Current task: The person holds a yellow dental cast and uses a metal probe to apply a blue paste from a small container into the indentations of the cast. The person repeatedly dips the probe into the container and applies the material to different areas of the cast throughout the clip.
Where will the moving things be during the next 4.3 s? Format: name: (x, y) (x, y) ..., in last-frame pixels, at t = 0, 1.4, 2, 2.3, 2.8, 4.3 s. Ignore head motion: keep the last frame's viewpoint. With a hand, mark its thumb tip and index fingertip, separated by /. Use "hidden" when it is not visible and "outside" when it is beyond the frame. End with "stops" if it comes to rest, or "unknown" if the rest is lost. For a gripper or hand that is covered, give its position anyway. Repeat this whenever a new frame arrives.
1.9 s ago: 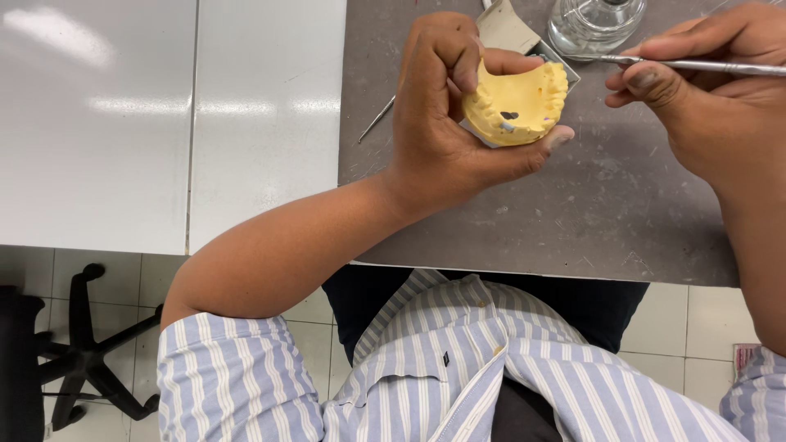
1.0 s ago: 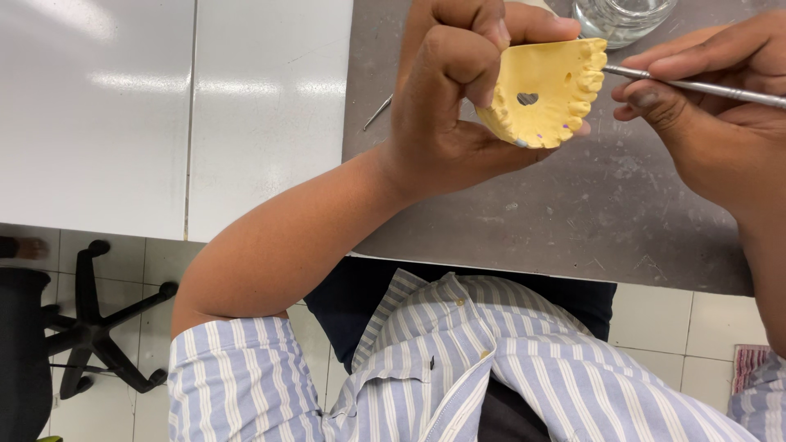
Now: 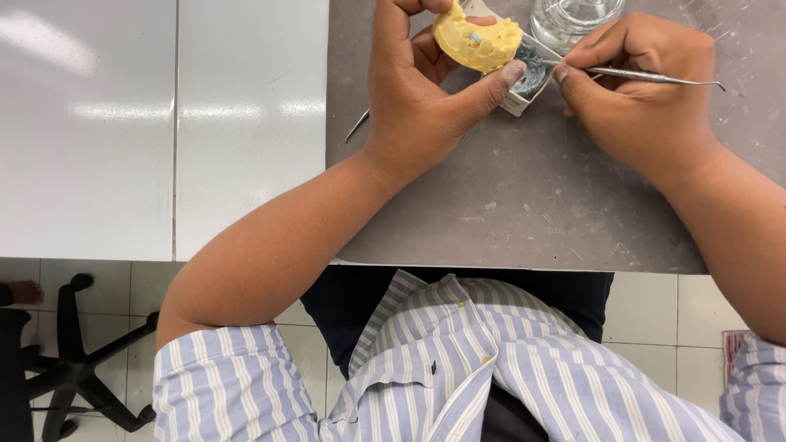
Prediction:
yellow dental cast: (476, 41) (492, 97) (523, 105) (535, 109) (544, 113) (548, 124)
metal probe with bent tips: (626, 74) (731, 40) (693, 167) (688, 181) (696, 193) (684, 209)
left hand: (509, 71)/(451, 23) (532, 123)/(469, 61) (539, 160)/(504, 71) (538, 172)/(516, 78) (547, 187)/(528, 83) (548, 198)/(535, 93)
right hand: (563, 66)/(584, 77) (683, 38)/(687, 36) (656, 179)/(682, 157) (642, 184)/(653, 176) (651, 201)/(658, 193) (638, 216)/(652, 206)

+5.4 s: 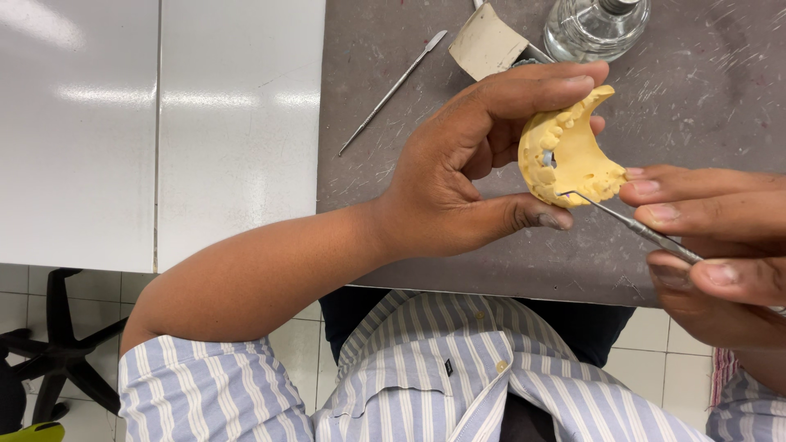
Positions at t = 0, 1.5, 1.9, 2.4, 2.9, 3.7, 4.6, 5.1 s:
yellow dental cast: (565, 153) (522, 150) (447, 73) (438, 67) (453, 57) (453, 68) (474, 81) (485, 85)
metal probe with bent tips: (712, 268) (741, 167) (781, 51) (781, 44) outside (622, 137) (630, 114) outside
left hand: (565, 233)/(551, 121) (481, 107)/(565, 94) (398, 36)/(482, 48) (388, 23)/(472, 31) (397, 13)/(488, 17) (397, 32)/(478, 57) (430, 30)/(511, 44) (441, 30)/(521, 47)
right hand: (643, 259)/(680, 260) (670, 159)/(690, 141) (697, 60)/(716, 59) (730, 6)/(749, 25) (743, 17)/(751, 31) (569, 114)/(592, 117) (573, 105)/(590, 96) (706, 84)/(728, 74)

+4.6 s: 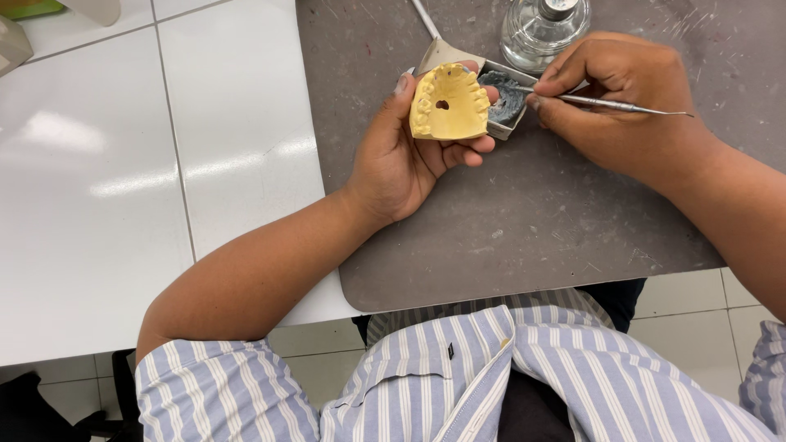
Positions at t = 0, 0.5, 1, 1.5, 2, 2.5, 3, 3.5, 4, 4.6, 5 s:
yellow dental cast: (450, 104) (459, 107) (494, 149) (496, 135) (472, 147) (479, 155) (482, 161) (482, 161) (474, 153) (463, 149) (449, 138)
metal probe with bent tips: (592, 102) (716, 28) (700, 29) (706, 39) (637, 168) (597, 190) (589, 198) (590, 201) (663, 82) (712, 27) (711, 30)
left hand: (402, 74)/(473, 67) (411, 74)/(483, 69) (457, 120)/(513, 113) (448, 111)/(515, 99) (428, 133)/(482, 105) (435, 134)/(493, 115) (438, 140)/(496, 124) (439, 139)/(498, 125) (431, 134)/(488, 114) (421, 129)/(472, 111) (402, 124)/(451, 101)
right hand: (541, 105)/(553, 95) (651, 62)/(668, 50) (657, 57)/(663, 35) (663, 59)/(660, 30) (577, 150)/(605, 122) (543, 176)/(549, 162) (539, 190)/(551, 169) (538, 191)/(554, 168) (639, 95)/(633, 85) (663, 44)/(648, 55) (654, 56)/(643, 66)

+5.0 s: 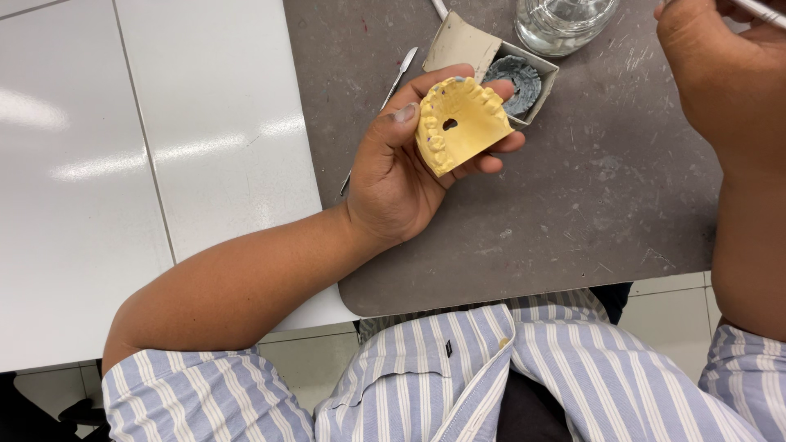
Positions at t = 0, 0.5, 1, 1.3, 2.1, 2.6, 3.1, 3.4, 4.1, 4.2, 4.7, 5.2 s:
yellow dental cast: (462, 125) (445, 102) (445, 102) (451, 103) (488, 133) (489, 143) stops
metal probe with bent tips: (755, 9) (614, 103) (612, 88) (742, 28) (644, 166) (614, 190) (604, 192) (603, 193) (611, 194) (615, 194) (618, 199) (642, 186)
left hand: (410, 108)/(465, 82) (396, 87)/(449, 52) (397, 85)/(450, 53) (399, 84)/(459, 52) (435, 100)/(510, 94) (439, 112)/(508, 103) unknown
right hand: (687, 37)/(672, 48) (557, 88)/(582, 86) (557, 81)/(574, 84) (655, 60)/(673, 59) (579, 137)/(603, 121) (556, 171)/(576, 156) (551, 173)/(560, 157) (552, 174)/(559, 156) (558, 177)/(568, 162) (556, 173)/(572, 159) (562, 181)/(574, 168) (568, 163)/(584, 152)

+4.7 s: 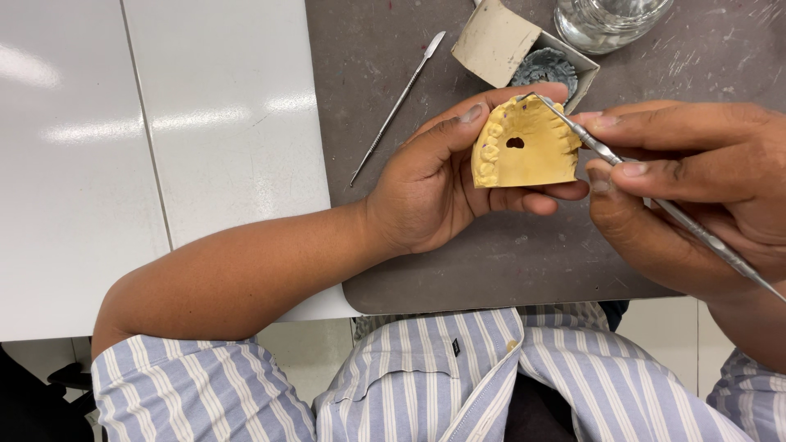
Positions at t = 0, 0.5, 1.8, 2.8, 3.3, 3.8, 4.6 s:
yellow dental cast: (526, 142) (522, 138) (469, 76) (520, 132) (522, 146) stops
metal probe with bent tips: (663, 204) (691, 191) (767, 45) (718, 171) (668, 209) (662, 211) (659, 214)
left hand: (478, 104)/(551, 100) (469, 98)/(546, 91) (412, 57)/(475, 20) (463, 98)/(540, 82) (472, 110)/(543, 98) stops
right hand: (600, 181)/(617, 168) (609, 161)/(628, 151) (706, 50)/(697, 57) (651, 154)/(679, 133) (593, 176)/(622, 167) (591, 184)/(611, 171) (589, 186)/(616, 172)

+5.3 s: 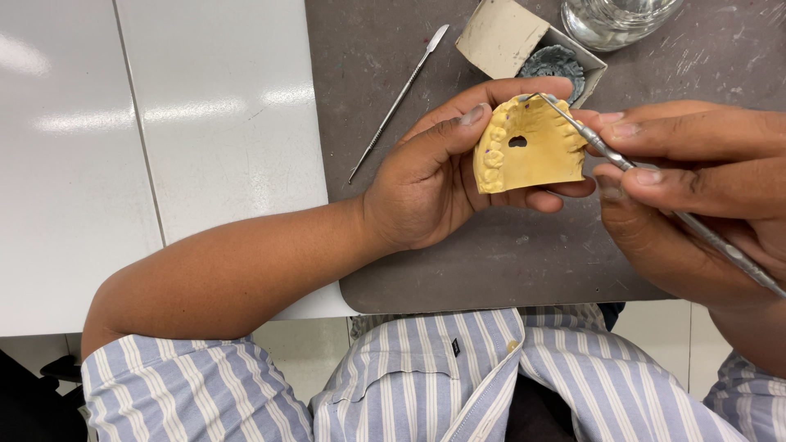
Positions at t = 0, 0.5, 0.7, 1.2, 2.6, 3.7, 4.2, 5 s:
yellow dental cast: (529, 145) (530, 146) (525, 138) (490, 105) (474, 87) (478, 90) (492, 101) (523, 140)
metal probe with bent tips: (677, 211) (684, 213) (725, 191) hidden (712, 86) hidden outside (667, 203)
left hand: (478, 104)/(552, 92) (480, 105)/(555, 92) (470, 98)/(548, 84) (438, 77)/(505, 56) (421, 63)/(489, 32) (426, 64)/(496, 38) (439, 65)/(516, 58) (468, 107)/(540, 96)
right hand: (597, 181)/(629, 167) (606, 177)/(642, 165) (640, 149)/(675, 135) (737, 58)/(736, 50) (651, 62)/(663, 67) (736, 51)/(757, 54) (708, 55)/(741, 46) (599, 173)/(619, 159)

